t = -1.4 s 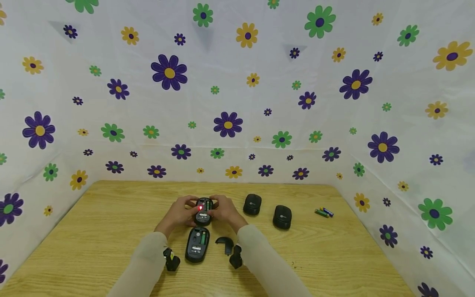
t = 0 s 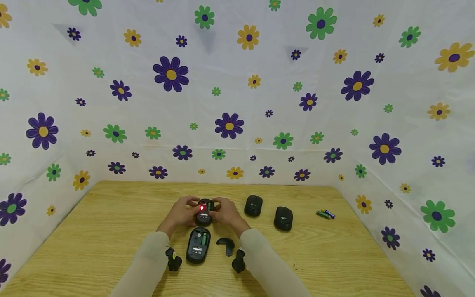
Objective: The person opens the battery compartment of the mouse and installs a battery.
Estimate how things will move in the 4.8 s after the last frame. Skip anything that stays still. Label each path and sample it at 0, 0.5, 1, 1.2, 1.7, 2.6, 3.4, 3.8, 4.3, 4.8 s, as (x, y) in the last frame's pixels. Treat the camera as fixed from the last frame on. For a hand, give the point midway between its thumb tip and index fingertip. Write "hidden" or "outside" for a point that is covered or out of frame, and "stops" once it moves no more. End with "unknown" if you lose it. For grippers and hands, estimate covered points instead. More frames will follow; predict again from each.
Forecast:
left hand: (203, 203) (204, 195) (223, 191) (229, 195) (245, 197) (252, 197) (255, 198) (255, 198) (253, 197) (251, 196)
right hand: (212, 205) (220, 201) (239, 198) (246, 198) (257, 198) (258, 199) (256, 198) (257, 200) (256, 196) (254, 194)

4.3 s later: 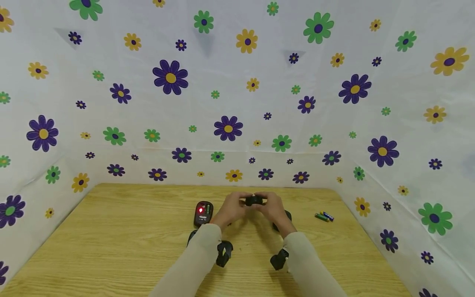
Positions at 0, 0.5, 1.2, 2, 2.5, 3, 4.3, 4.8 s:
black wireless mouse: (254, 201) (250, 206) (247, 210) (244, 221) (240, 224) stops
black battery cover: hidden hidden (247, 200) (244, 208) stops
left hand: (252, 200) (250, 198) (247, 197) (243, 206) (240, 210) stops
right hand: (255, 198) (253, 197) (250, 197) (248, 205) (245, 208) stops

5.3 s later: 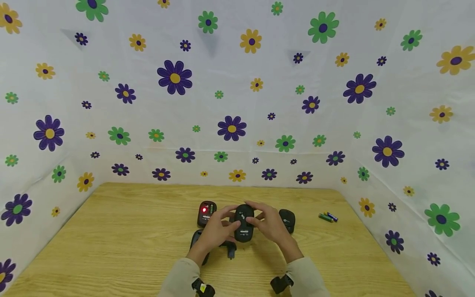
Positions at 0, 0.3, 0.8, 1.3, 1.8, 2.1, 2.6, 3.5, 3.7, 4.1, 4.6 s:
black battery cover: (246, 210) (246, 209) (246, 209) (250, 205) (257, 207) (261, 211) (263, 208) stops
right hand: (248, 208) (248, 208) (249, 207) (253, 203) (260, 204) (264, 207) (266, 203) stops

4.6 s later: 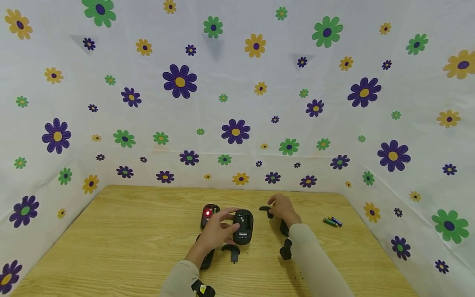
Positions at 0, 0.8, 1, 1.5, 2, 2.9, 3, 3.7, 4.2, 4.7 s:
blue and yellow battery: (335, 221) hidden hidden hidden (334, 219) (331, 220) (331, 220) (317, 212) (301, 206) (284, 207)
green battery: (330, 223) (330, 223) (330, 223) (330, 223) (330, 223) (328, 230) (328, 231) (327, 235) stops
right hand: (270, 205) (300, 206) (309, 208) (326, 211) (330, 213) (328, 216) (328, 217) (312, 205) (297, 200) (280, 200)

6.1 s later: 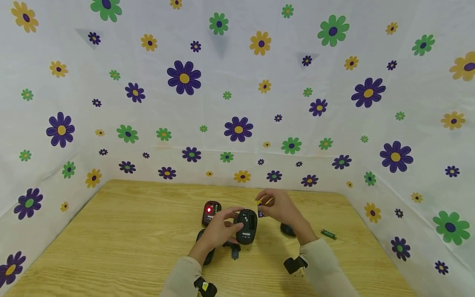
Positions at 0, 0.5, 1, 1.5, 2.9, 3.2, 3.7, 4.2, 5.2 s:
blue and yellow battery: (260, 210) (255, 214) (252, 216) (252, 219) (250, 222) (253, 223) stops
right hand: (258, 203) (254, 206) (251, 209) (251, 211) (251, 213) (253, 209) (252, 212) stops

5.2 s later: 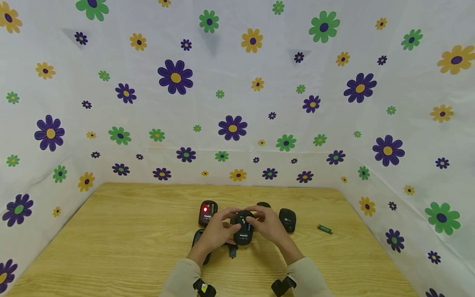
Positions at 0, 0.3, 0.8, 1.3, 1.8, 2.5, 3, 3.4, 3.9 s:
black wireless mouse: (243, 228) (244, 228) (244, 228) (243, 228) (243, 228) (243, 229) (244, 228) (246, 228) (253, 227)
blue and yellow battery: (249, 224) (249, 225) (249, 225) (248, 225) (248, 225) (249, 225) (249, 225) (252, 223) (258, 220)
right hand: (246, 213) (247, 212) (246, 212) (247, 211) (247, 211) (247, 212) (246, 212) (249, 213) (257, 214)

